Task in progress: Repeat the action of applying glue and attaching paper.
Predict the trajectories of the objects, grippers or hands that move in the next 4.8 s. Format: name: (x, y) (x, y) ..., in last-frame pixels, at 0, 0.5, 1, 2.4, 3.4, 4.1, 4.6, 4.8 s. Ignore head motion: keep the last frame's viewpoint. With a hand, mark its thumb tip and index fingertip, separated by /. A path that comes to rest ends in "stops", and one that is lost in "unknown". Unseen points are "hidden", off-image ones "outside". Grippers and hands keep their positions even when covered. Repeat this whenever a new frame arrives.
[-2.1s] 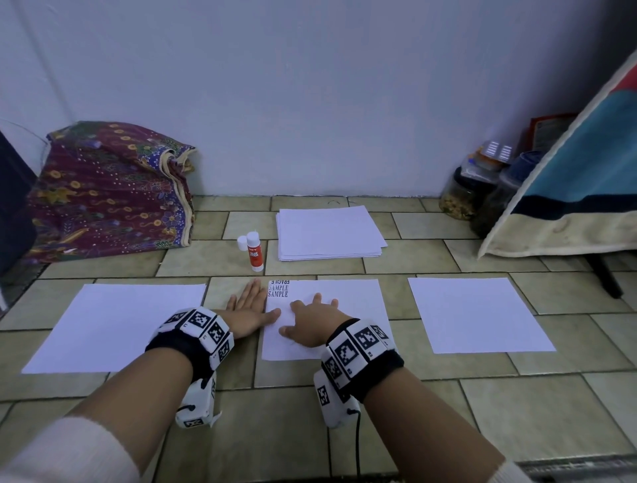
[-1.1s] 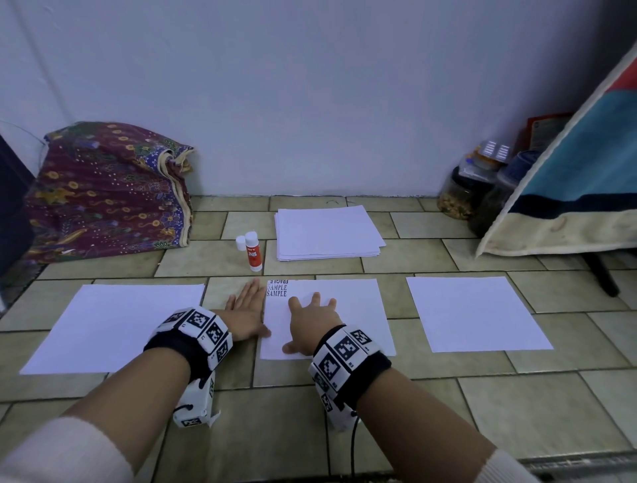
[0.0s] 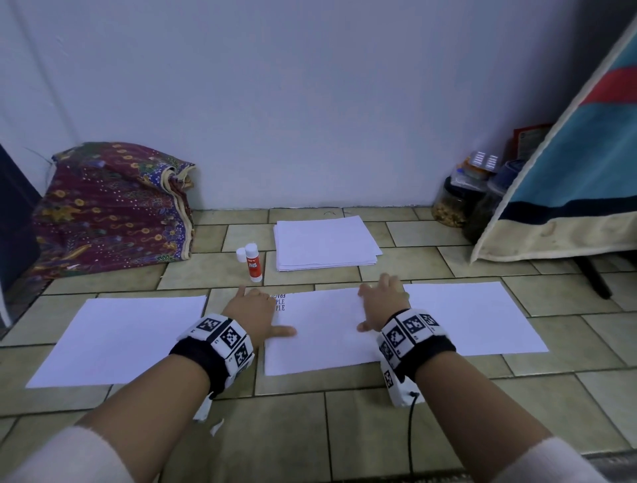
white sheet with printed corner: (326, 329) (330, 356) (333, 351) (328, 333) (329, 347) (322, 328) (327, 326) (328, 324)
left hand: (293, 328)/(271, 300) (307, 347)/(288, 315) (303, 351)/(284, 295) (292, 346)/(276, 296) (295, 347)/(281, 293) (285, 354)/(279, 295) unknown
right hand: (356, 325)/(365, 292) (318, 334)/(307, 308) (332, 331)/(343, 294) (357, 340)/(362, 297) (322, 323)/(327, 293) (317, 331)/(310, 291) (359, 345)/(366, 277) (356, 325)/(364, 268)

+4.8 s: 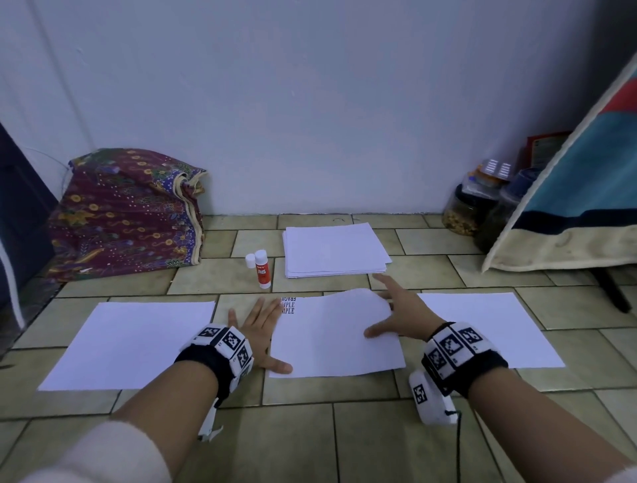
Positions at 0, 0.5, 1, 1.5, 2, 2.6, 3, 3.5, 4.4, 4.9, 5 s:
white sheet with printed corner: (336, 333) (350, 267) (331, 243) (330, 248) stops
blank white paper sheet: (131, 344) (131, 344) (131, 344) (131, 344) (131, 344) (125, 337) (129, 338) (127, 332) (284, 340) stops
right hand: (365, 335)/(373, 277) (399, 272)/(385, 255) (373, 243)/(357, 236) (369, 256)/(359, 249) (371, 355)/(395, 287) (379, 382)/(399, 300) (380, 381)/(400, 300) (379, 380)/(399, 299) (353, 309)/(373, 293) (259, 266)/(266, 254) (262, 262)/(268, 262)

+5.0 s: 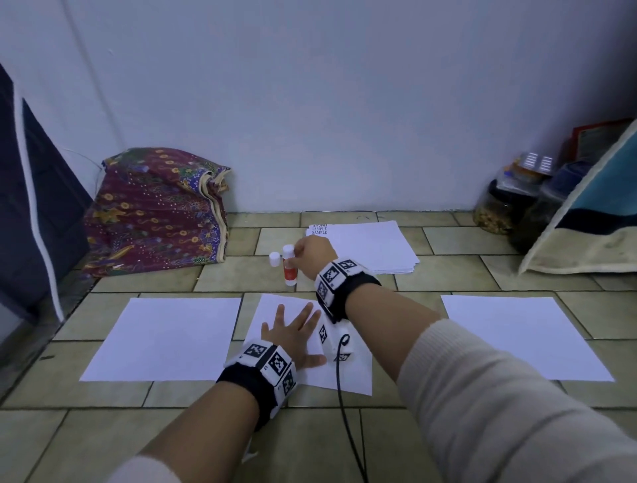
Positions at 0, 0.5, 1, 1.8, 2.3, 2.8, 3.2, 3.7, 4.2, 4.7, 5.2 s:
red and white glue stick: (290, 265) (371, 265) (354, 277) (365, 278) (360, 275) (362, 289) (385, 290) (364, 293) (393, 334) (398, 289) (348, 282)
blank white paper sheet: (311, 340) (324, 343) (325, 342) (327, 342) (325, 342) (326, 343) (326, 343) (326, 343) (323, 348) (339, 366) (345, 360)
left hand: (325, 359)/(315, 311) (345, 354)/(319, 311) (350, 350)/(344, 299) (351, 355)/(342, 303) (351, 355)/(341, 304) (350, 354)/(341, 303) (350, 353)/(347, 298) (350, 354)/(345, 302) (330, 346)/(342, 299) (348, 354)/(352, 314) (355, 370)/(332, 308)
right hand: (287, 261)/(293, 261) (357, 276)/(370, 259) (350, 286)/(352, 273) (362, 284)/(370, 274) (358, 275)/(367, 263) (365, 296)/(359, 282) (383, 291)/(388, 283) (365, 299)/(364, 282) (394, 337)/(392, 322) (390, 280)/(395, 286) (347, 279)/(345, 273)

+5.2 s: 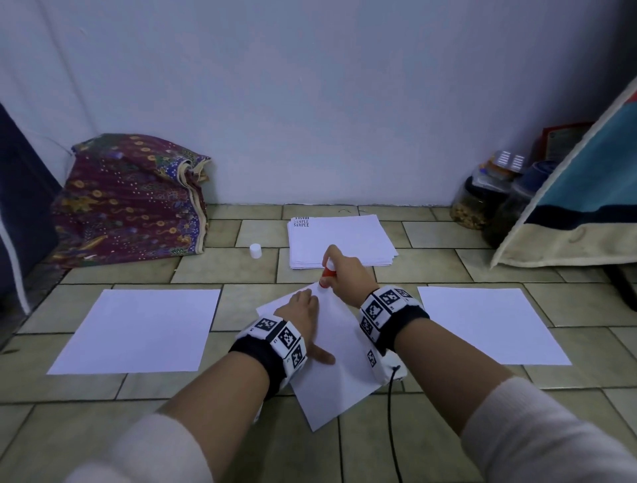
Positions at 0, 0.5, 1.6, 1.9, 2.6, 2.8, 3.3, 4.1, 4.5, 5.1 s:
red and white glue stick: (327, 274) (357, 317) (361, 276) (348, 279) (388, 325) (406, 304) (355, 277) (378, 331) (402, 349) (412, 255)
blank white paper sheet: (323, 350) (325, 349) (322, 344) (324, 345) (323, 346) (321, 358) (333, 355) (332, 354) (332, 355) (321, 337)
left hand: (333, 359)/(313, 299) (334, 359)/(312, 302) (327, 333)/(339, 303) (328, 335)/(341, 302) (327, 339)/(349, 308) (336, 344)/(331, 301) (335, 343)/(326, 296) (329, 339)/(324, 291) (305, 322)/(321, 294) (285, 330)/(288, 299)
right hand: (327, 270)/(325, 265) (357, 320)/(350, 311) (354, 279)/(360, 269) (350, 282)/(346, 269) (386, 332)/(383, 319) (401, 305)/(410, 298) (350, 278)/(358, 268) (374, 338)/(373, 325) (397, 362)/(395, 346) (417, 247)/(416, 253)

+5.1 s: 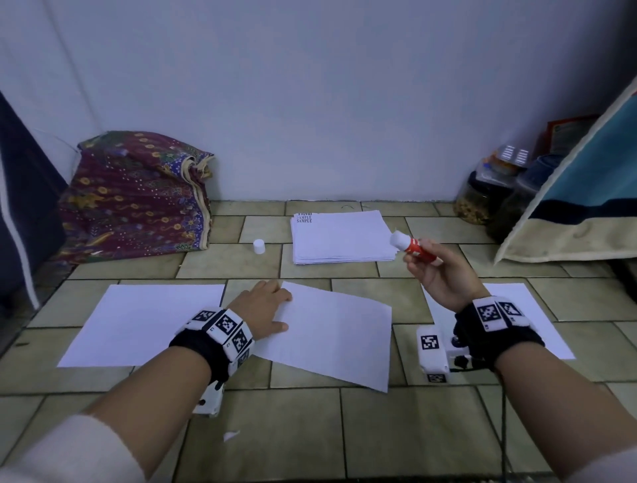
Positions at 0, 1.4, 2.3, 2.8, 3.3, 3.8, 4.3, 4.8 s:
red and white glue stick: (415, 249) (268, 256) stops
blank white paper sheet: (324, 332) (331, 320) (331, 320) (331, 320) (331, 320) (339, 317) (305, 313) (305, 313)
blank white paper sheet: (500, 314) (500, 314) (489, 318) (490, 317) (512, 257) (471, 276) (368, 303) (355, 320)
blank white paper sheet: hidden hidden hidden hidden (480, 310) (434, 323) (410, 294) (403, 292)
left hand: (289, 324)/(291, 294) (298, 345)/(285, 291) (297, 348)/(280, 289) unknown
right hand: (420, 241)/(419, 247) (289, 258)/(297, 237) (455, 329)/(458, 289) (440, 343)/(459, 285) (525, 277)/(524, 270) (432, 286)/(422, 266) (326, 321)/(342, 304) (311, 330)/(332, 311)

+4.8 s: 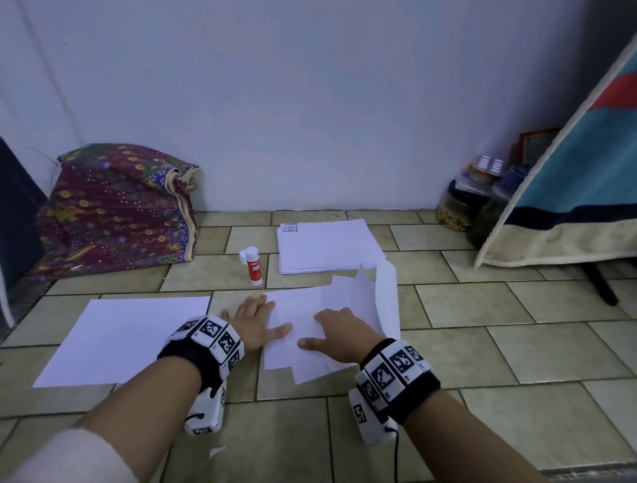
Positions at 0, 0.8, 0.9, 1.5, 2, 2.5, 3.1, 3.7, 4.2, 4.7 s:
blank white paper sheet: (289, 324) (289, 324) (289, 324) (289, 324) (289, 324) (289, 324) (273, 337) (287, 333) (280, 339) (280, 340)
blank white paper sheet: (340, 329) (350, 330) (350, 330) (350, 330) (350, 330) (345, 338) (338, 313) (346, 309) (337, 318) (337, 319)
blank white paper sheet: (387, 299) (408, 319) (413, 325) (452, 301) (439, 308) (449, 310) stops
right hand: (298, 340)/(318, 320) (407, 309)/(408, 294) (417, 305)/(412, 293) (477, 283)/(462, 291) (450, 322)/(445, 299) (307, 364)/(342, 300) (295, 327)/(311, 304) (310, 319)/(330, 290) (298, 325)/(312, 303) (301, 328)/(312, 304)

